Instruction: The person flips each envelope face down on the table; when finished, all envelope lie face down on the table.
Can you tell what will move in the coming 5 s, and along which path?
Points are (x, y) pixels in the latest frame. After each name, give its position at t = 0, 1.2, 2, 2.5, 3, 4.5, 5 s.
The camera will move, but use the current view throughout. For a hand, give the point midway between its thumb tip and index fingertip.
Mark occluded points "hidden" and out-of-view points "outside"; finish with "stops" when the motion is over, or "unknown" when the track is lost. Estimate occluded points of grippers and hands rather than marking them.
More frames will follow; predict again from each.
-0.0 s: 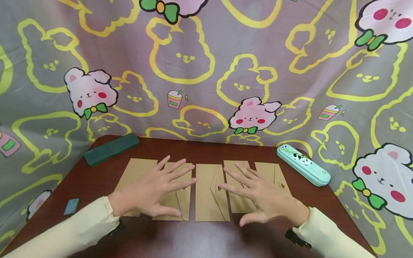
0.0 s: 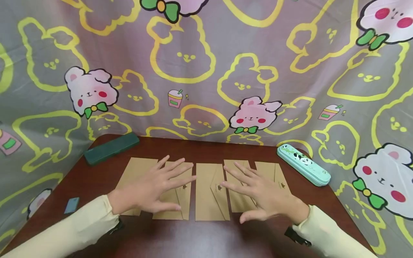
left hand: (188, 193) (119, 201) (119, 214) (129, 206) (133, 214) (133, 199) (133, 198)
right hand: (230, 200) (151, 164) (152, 162) (148, 154) (141, 148) (147, 159) (146, 159)

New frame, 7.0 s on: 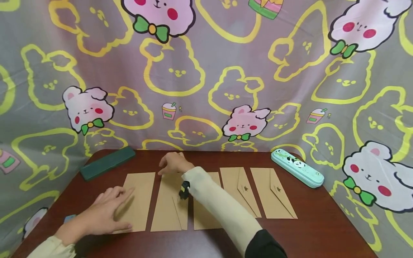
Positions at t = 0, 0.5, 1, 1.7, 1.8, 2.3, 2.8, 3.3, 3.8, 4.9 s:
brown paper envelope: (171, 201) (171, 201) (174, 199) (175, 199) (175, 198) (173, 194) (169, 195) (169, 194) (171, 191) (169, 189)
left hand: (135, 209) (167, 221) (168, 219) (170, 218) (170, 218) (171, 213) (168, 218) (171, 208) (173, 210) (163, 206)
right hand: (159, 172) (183, 178) (188, 172) (189, 174) (188, 173) (180, 162) (168, 161) (167, 161) (175, 168) (179, 167)

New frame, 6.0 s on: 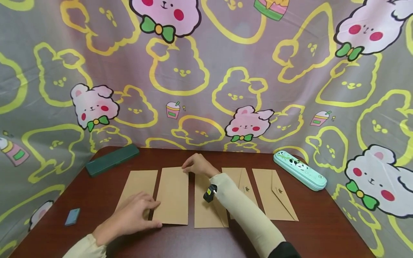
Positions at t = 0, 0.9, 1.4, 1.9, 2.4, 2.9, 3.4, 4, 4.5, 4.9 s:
brown paper envelope: (210, 198) (210, 198) (211, 199) (211, 197) (209, 193) (208, 192) (204, 189) (206, 191) (205, 189) (204, 188)
left hand: (161, 214) (197, 217) (198, 227) (199, 228) (204, 220) (209, 217) (200, 207) (214, 207) stops
right hand: (182, 171) (211, 172) (217, 173) (220, 172) (213, 166) (204, 160) (204, 159) (204, 159) (208, 165) (203, 172)

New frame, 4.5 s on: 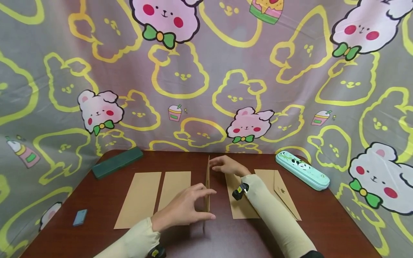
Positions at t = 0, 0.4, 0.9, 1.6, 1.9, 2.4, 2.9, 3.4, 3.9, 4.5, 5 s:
left hand: (216, 206) (213, 206) (206, 203) (200, 207) (198, 218) (209, 212) (236, 215) (236, 221) (238, 218) (239, 219) (246, 206)
right hand: (210, 166) (205, 173) (213, 164) (217, 169) (215, 175) (235, 168) (244, 173) (248, 169) (248, 168) (237, 160) (238, 159)

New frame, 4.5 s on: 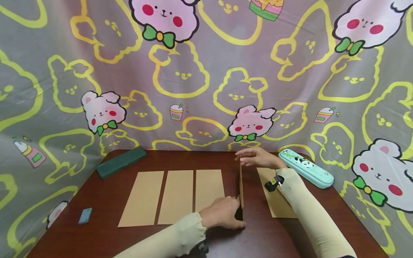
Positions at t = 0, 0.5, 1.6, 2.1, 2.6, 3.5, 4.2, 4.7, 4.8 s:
brown paper envelope: (241, 187) (245, 186) (246, 183) (247, 181) (250, 185) (245, 196) stops
left hand: (241, 217) (247, 204) (256, 208) (248, 203) (245, 205) (242, 219) (278, 218) (278, 222) (278, 223)
right hand: (239, 159) (240, 157) (244, 169) (251, 159) (256, 159) (254, 169) (280, 174) stops

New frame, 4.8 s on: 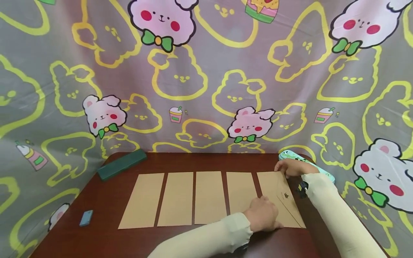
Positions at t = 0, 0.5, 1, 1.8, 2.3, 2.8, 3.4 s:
brown paper envelope: (279, 199) (281, 196) (277, 191) (276, 188) (278, 187) (278, 185) (282, 186)
left hand: (278, 225) (278, 214) (277, 213) (290, 203) (294, 206) (291, 206) (282, 202)
right hand: (282, 175) (282, 172) (273, 159) (270, 160) (271, 163) unknown

